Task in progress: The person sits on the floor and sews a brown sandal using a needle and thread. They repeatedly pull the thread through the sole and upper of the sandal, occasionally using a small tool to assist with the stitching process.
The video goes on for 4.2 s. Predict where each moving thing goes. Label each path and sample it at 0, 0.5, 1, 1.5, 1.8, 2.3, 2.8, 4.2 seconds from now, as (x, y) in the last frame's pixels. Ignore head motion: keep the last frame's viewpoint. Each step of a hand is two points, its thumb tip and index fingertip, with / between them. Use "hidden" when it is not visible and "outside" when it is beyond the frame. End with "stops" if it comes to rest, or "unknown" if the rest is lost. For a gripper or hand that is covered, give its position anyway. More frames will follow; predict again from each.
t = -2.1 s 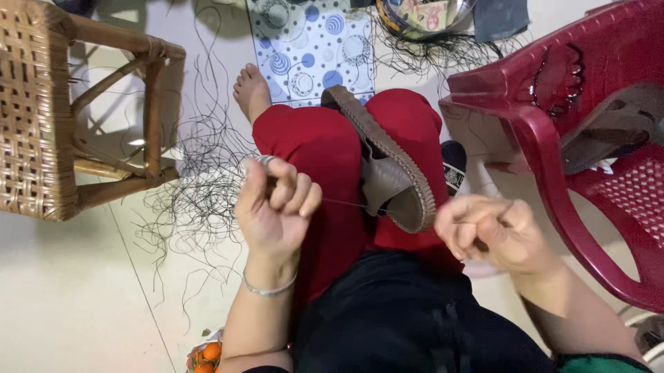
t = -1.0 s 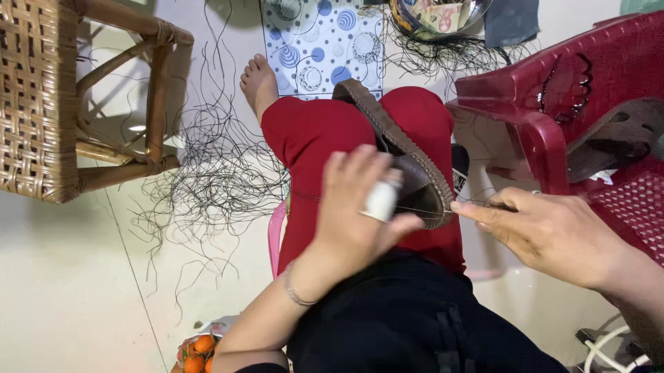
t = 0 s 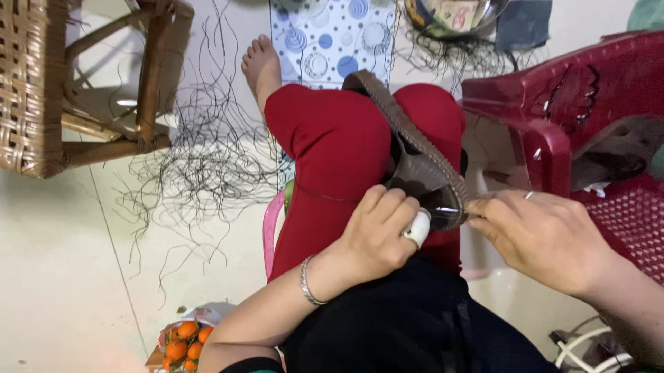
brown sandal: (413, 150) (414, 152) (422, 151) (427, 156) (439, 159) (439, 159) (439, 159) (417, 139)
wooden-handled stitching awl: (472, 214) (503, 216) (526, 249) (516, 262) (496, 239) (501, 238) (506, 237) (511, 211)
dark sewing thread: (327, 197) (340, 201) (485, 214) (464, 225) (436, 223) (409, 221) (367, 193) (330, 184)
left hand: (418, 219)/(414, 224) (442, 225)/(441, 201) (427, 205)/(438, 184) (417, 190)/(422, 172) (437, 223)/(431, 195) (403, 256)/(393, 256) (258, 131)/(296, 141) (460, 225)/(442, 171)
right hand: (474, 224)/(478, 212) (513, 234)/(474, 210) (535, 216)/(527, 241) (507, 240)/(510, 262) (463, 236)/(451, 218) (637, 140)/(646, 119) (518, 204)/(488, 241) (524, 231)/(473, 210)

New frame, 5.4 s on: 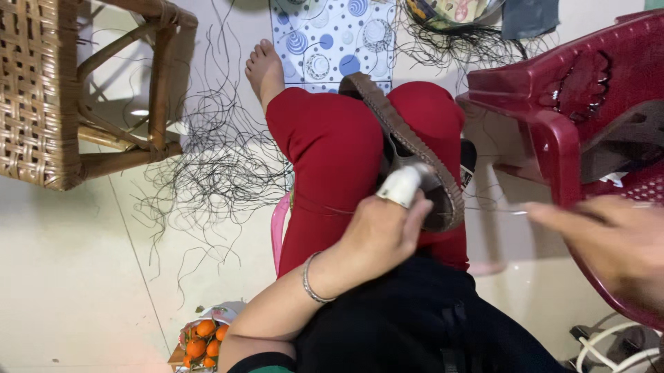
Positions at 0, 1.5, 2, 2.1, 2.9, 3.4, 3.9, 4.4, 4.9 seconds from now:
brown sandal: (410, 153) (411, 157) (411, 157) (411, 157) (446, 184) (441, 244) (448, 241) (434, 224) (407, 157)
wooden-handled stitching awl: (576, 214) hidden (488, 227) (487, 208) (511, 230) (528, 254) (529, 239) (537, 239) (432, 225)
dark sewing thread: (477, 209) (410, 214) (367, 182) (368, 192) (358, 267) outside stops
left hand: (426, 209)/(422, 198) (391, 241)/(383, 251) (231, 139)/(266, 153) (241, 140)/(272, 158) (266, 201)/(267, 185) (326, 252)/(333, 226) (342, 265)/(346, 246) (331, 232)/(323, 203) (390, 239)/(394, 225)
right hand: (574, 266)/(556, 247) (574, 128)/(577, 109) (498, 188)/(488, 222) (488, 166)/(489, 199) (501, 205)/(520, 150) (552, 227)/(520, 174) (590, 211)/(518, 168) (518, 217)/(514, 188) (406, 222)/(436, 196)

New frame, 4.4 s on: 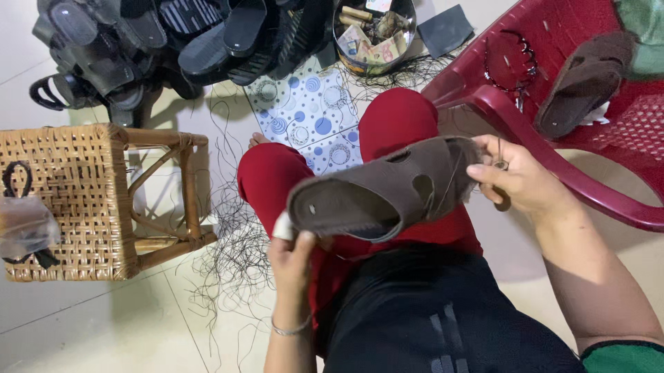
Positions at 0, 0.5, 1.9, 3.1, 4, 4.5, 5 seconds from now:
brown sandal: (384, 191) (344, 149) (332, 144) (337, 149) (334, 148) (334, 145) (339, 151)
wooden-handled stitching awl: (501, 181) (414, 209) (445, 183) (411, 193) (431, 179) (510, 151) (580, 125)
dark sewing thread: (348, 259) (348, 259) (348, 259) (280, 204) (378, 191) (441, 190) (332, 216)
left hand: (313, 230)/(303, 212) (358, 218)/(351, 202) (397, 212)/(364, 168) (374, 212)/(373, 198) (386, 194)/(383, 182) (396, 204)/(380, 176) (276, 235)/(255, 232)
right hand: (471, 168)/(462, 149) (391, 215)/(407, 184) (456, 196)/(413, 191) (413, 199)/(406, 187) (438, 175)/(421, 182) (590, 125)/(571, 138) (611, 106)/(586, 77)

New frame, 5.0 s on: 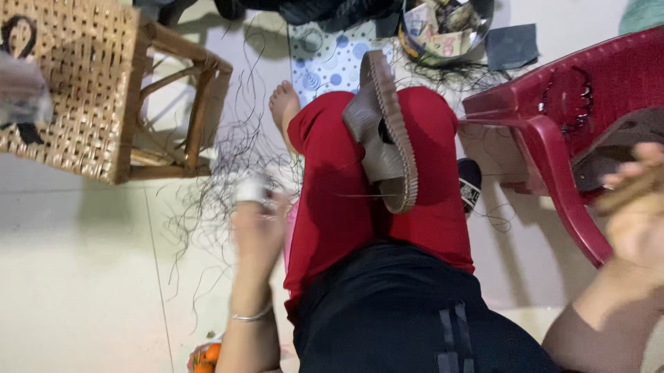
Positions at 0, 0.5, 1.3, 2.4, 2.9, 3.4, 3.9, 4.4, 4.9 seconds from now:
brown sandal: (384, 133) (386, 160) (377, 171) (373, 176) (376, 175) stops
wooden-handled stitching awl: (629, 192) (435, 234) (412, 238) (402, 236) (409, 239) (405, 245) (411, 242) (405, 239) (400, 239)
dark sewing thread: (353, 196) (332, 170) (332, 170) hidden hidden (367, 242) (359, 259) (318, 238) (355, 258)
left hand: (290, 195)/(269, 185) (399, 237)/(366, 240) (383, 244)/(350, 258) (386, 261)/(364, 251) (382, 255)/(361, 207) (366, 248)/(360, 245) (346, 281)/(345, 274) (251, 231)/(240, 227) (340, 285)/(335, 272)
right hand: outside/(655, 147) (428, 237)/(418, 215) (406, 244)/(383, 231) (392, 239)/(389, 226) (398, 247)/(398, 220) (397, 254)/(396, 226) (404, 247)/(404, 221) (399, 244)/(395, 221) (394, 244)/(390, 223)

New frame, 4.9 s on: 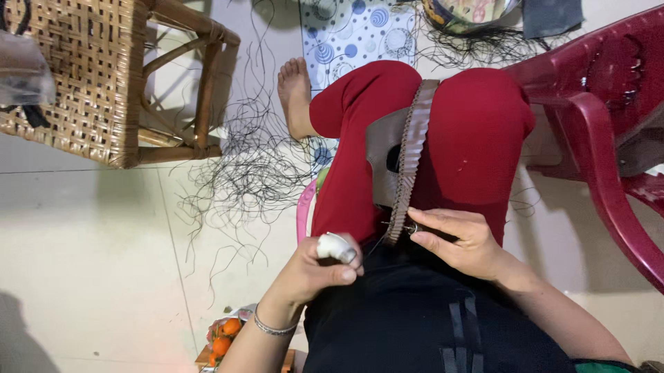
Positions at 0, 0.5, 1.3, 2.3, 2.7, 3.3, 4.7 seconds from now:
brown sandal: (403, 162) (405, 156) (403, 152) (408, 154) (404, 152) (405, 156) (427, 181)
wooden-handled stitching awl: (422, 229) (428, 229) (433, 241) (535, 268) (502, 260) (456, 247) (529, 223)
dark sewing thread: (373, 249) (388, 222) hidden (472, 238) (447, 231) (420, 237) (506, 135)
left hand: (359, 278)/(352, 264) (396, 237)/(394, 210) (415, 241)/(406, 197) (422, 230)/(430, 185) (415, 236)/(392, 174) (414, 227)/(388, 165) (351, 221)/(353, 198)
right hand: (416, 234)/(412, 213) (419, 234)/(412, 212) (440, 252)/(420, 219) (547, 247)/(532, 258) outside (433, 242)/(428, 245) (536, 170)/(534, 156)

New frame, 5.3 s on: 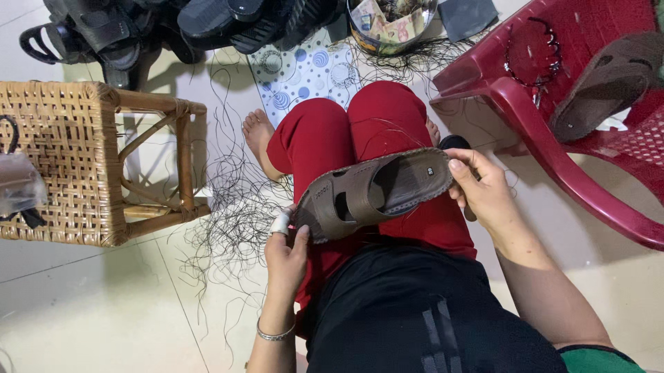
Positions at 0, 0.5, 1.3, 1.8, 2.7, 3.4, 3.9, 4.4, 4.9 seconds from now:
brown sandal: (373, 194) (369, 198) (390, 146) (393, 114) (373, 154) (372, 154) (370, 161) (370, 161) (376, 156)
wooden-handled stitching awl: (470, 205) (487, 202) hidden hidden (492, 225) (465, 242) (476, 220) (453, 241) hidden
red thread snips: (537, 96) (537, 96) (537, 96) (541, 96) (479, 176) (442, 213) (446, 211) (419, 229) (426, 228)
left hand: (306, 230)/(295, 207) (286, 216)/(275, 196) (395, 211)/(398, 196) (392, 205)/(395, 188) (394, 217)/(379, 222) (410, 222)/(388, 217) (380, 217)/(376, 215) (358, 222)/(361, 220) (394, 229)/(386, 228)
right hand: (453, 161)/(448, 152) (459, 199)/(460, 173) (563, 85)/(561, 92) (535, 109)/(551, 95) (483, 192)/(473, 160) (448, 213)/(431, 203) (441, 221)/(447, 193) (420, 234)/(421, 216) (424, 234)/(430, 214)

